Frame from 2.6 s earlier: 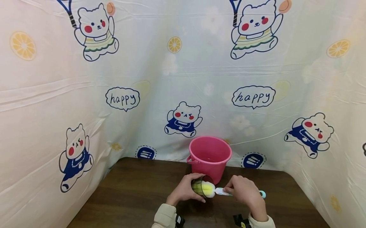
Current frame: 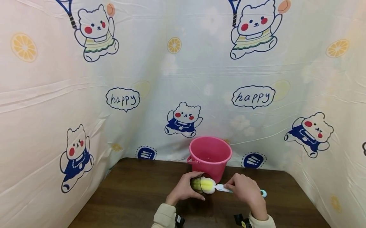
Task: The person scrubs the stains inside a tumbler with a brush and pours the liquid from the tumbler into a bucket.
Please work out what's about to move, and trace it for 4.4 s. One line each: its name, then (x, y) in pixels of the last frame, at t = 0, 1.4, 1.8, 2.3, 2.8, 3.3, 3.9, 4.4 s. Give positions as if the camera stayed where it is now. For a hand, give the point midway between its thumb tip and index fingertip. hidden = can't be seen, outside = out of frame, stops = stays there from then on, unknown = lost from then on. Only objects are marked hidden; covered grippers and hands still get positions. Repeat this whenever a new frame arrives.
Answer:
right hand: (221, 191) (218, 191) (219, 194) (220, 192) (219, 192) (218, 192) (215, 186) (216, 191)

